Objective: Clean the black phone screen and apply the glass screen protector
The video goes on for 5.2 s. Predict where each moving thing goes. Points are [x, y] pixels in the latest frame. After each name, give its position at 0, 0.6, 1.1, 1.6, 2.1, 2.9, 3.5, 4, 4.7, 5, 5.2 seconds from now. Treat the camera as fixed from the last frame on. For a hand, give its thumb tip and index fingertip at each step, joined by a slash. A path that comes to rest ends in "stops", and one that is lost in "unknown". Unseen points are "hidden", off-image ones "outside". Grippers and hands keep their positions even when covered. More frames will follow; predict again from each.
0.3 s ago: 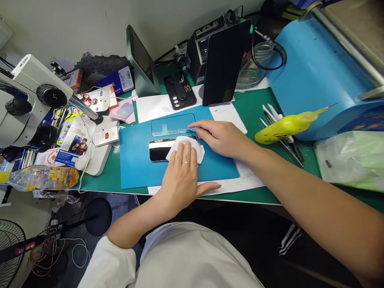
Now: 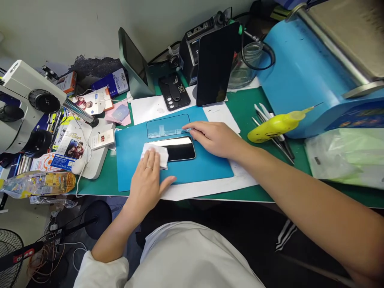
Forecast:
white cleaning wipe: [155, 154] [174, 153] [161, 150] [179, 151] [149, 151] [170, 143] [187, 141] [164, 160] [164, 145] [182, 144] [169, 156]
left hand: [178, 179]/[162, 153] [200, 184]/[183, 154] [182, 169]/[169, 148] [204, 175]/[186, 151] [165, 164]/[153, 148] [189, 159]/[176, 140] [214, 170]/[195, 140] [185, 182]/[173, 158] [193, 163]/[172, 140] [215, 173]/[195, 144] [192, 182]/[180, 156]
right hand: [191, 130]/[181, 129] [190, 131]/[181, 130] [192, 131]/[181, 128] [194, 131]/[183, 129] [193, 132]/[182, 130] [193, 133]/[183, 130] [194, 131]/[183, 122] stops

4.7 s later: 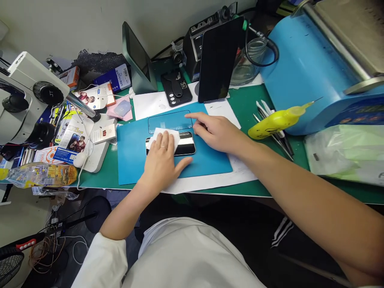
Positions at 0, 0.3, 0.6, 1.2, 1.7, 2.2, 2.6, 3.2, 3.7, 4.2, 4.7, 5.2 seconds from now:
white cleaning wipe: [164, 139] [181, 139] [168, 150] [152, 150] [183, 143] [181, 139] [182, 140] [152, 150] [147, 143] [137, 145] [134, 145] [134, 145]
glass screen protector: [170, 121] [170, 121] [170, 121] [170, 121] [170, 121] [170, 121] [170, 121] [170, 121] [170, 121] [166, 124] [166, 120] [164, 127]
left hand: [192, 158]/[173, 135] [214, 167]/[194, 139] [190, 175]/[179, 150] [165, 163]/[157, 148] [211, 166]/[195, 140] [210, 165]/[191, 138] [208, 167]/[189, 140] [168, 166]/[160, 149] [147, 151]/[151, 144] [131, 132]/[137, 127] [143, 124]/[145, 112] [140, 123]/[143, 130]
right hand: [194, 125]/[184, 117] [194, 125]/[184, 118] [193, 125]/[183, 118] [190, 129]/[182, 130] [191, 129]/[183, 130] [192, 128]/[183, 127] [192, 129]/[182, 127] [191, 127]/[182, 125] [190, 125]/[183, 120] [182, 127]/[178, 104] [182, 127]/[176, 103] [186, 117]/[181, 120]

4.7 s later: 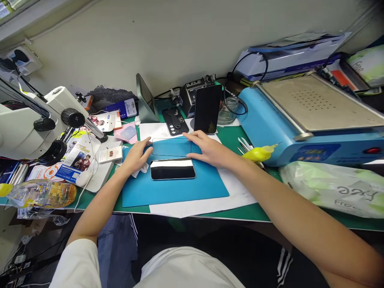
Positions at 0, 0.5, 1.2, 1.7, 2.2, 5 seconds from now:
glass screen protector: [172, 147] [171, 153] [170, 166] [173, 168] [176, 169] [176, 168]
left hand: [151, 148]/[152, 138] [151, 148]/[151, 153] [162, 175]/[167, 153] [162, 175]/[166, 156] [161, 181]/[167, 158] [160, 174]/[164, 154]
right hand: [185, 154]/[180, 134] [190, 146]/[185, 149] [195, 163]/[186, 164] [198, 174]/[189, 174] [196, 175]/[186, 155] [199, 175]/[192, 169]

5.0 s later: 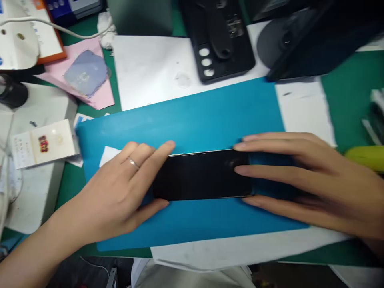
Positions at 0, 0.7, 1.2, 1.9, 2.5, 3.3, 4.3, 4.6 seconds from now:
glass screen protector: [203, 174] [204, 172] [207, 173] [210, 176] [209, 174] [196, 179] stops
left hand: [165, 193]/[178, 146] [166, 192]/[185, 139] [168, 196]/[186, 139] [170, 199]/[184, 146] [166, 192]/[188, 144] [165, 197]/[181, 141] [169, 196]/[176, 143] [170, 197]/[175, 144]
right hand: [248, 184]/[237, 173] [249, 190]/[239, 158] [250, 188]/[236, 159] unknown

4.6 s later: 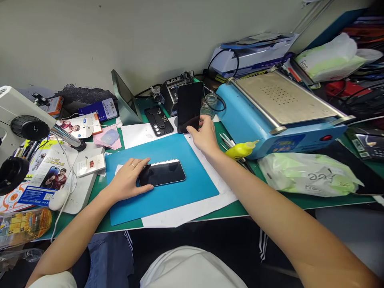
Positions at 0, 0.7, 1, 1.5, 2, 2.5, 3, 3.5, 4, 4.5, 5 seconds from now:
white cleaning wipe: [119, 169] [123, 172] [125, 174] [140, 177] [137, 179] [136, 180] [143, 186] [144, 182] [148, 186] [149, 182] [143, 179]
left hand: [152, 186]/[151, 159] [146, 180]/[145, 161] [125, 178]/[125, 178] [153, 190]/[155, 182] [142, 191]/[150, 183] [140, 189]/[148, 183] [157, 195]/[156, 181] [160, 194]/[156, 181] [160, 194]/[156, 180] [160, 190]/[157, 177] [156, 188]/[152, 174]
right hand: [188, 129]/[196, 119] [184, 131]/[193, 116] [170, 169]/[162, 160] [179, 167]/[167, 160] stops

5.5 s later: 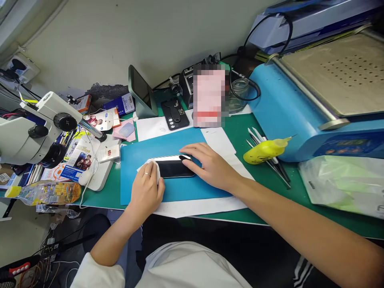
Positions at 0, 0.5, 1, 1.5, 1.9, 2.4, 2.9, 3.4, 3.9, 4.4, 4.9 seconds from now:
white cleaning wipe: [150, 168] [157, 163] [159, 164] [160, 166] [161, 168] [170, 172] [176, 169] [159, 163] [156, 160] [184, 162] [153, 160]
left hand: [161, 176]/[160, 162] [167, 172]/[169, 159] [173, 176]/[171, 162] [171, 177]/[170, 162] [173, 183]/[174, 166] [188, 188]/[186, 170] [192, 189]/[190, 168] [173, 175]/[171, 159] [166, 171]/[166, 157] [198, 183]/[196, 160] [165, 174]/[161, 155]
right hand: [184, 160]/[176, 153] [184, 161]/[175, 153] [183, 160]/[176, 153] [184, 160]/[177, 152] [182, 164]/[176, 154] [183, 163]/[176, 155] [193, 156]/[177, 151] [193, 157]/[177, 152] [191, 158]/[177, 153] [193, 155]/[184, 137] [186, 157]/[182, 137]

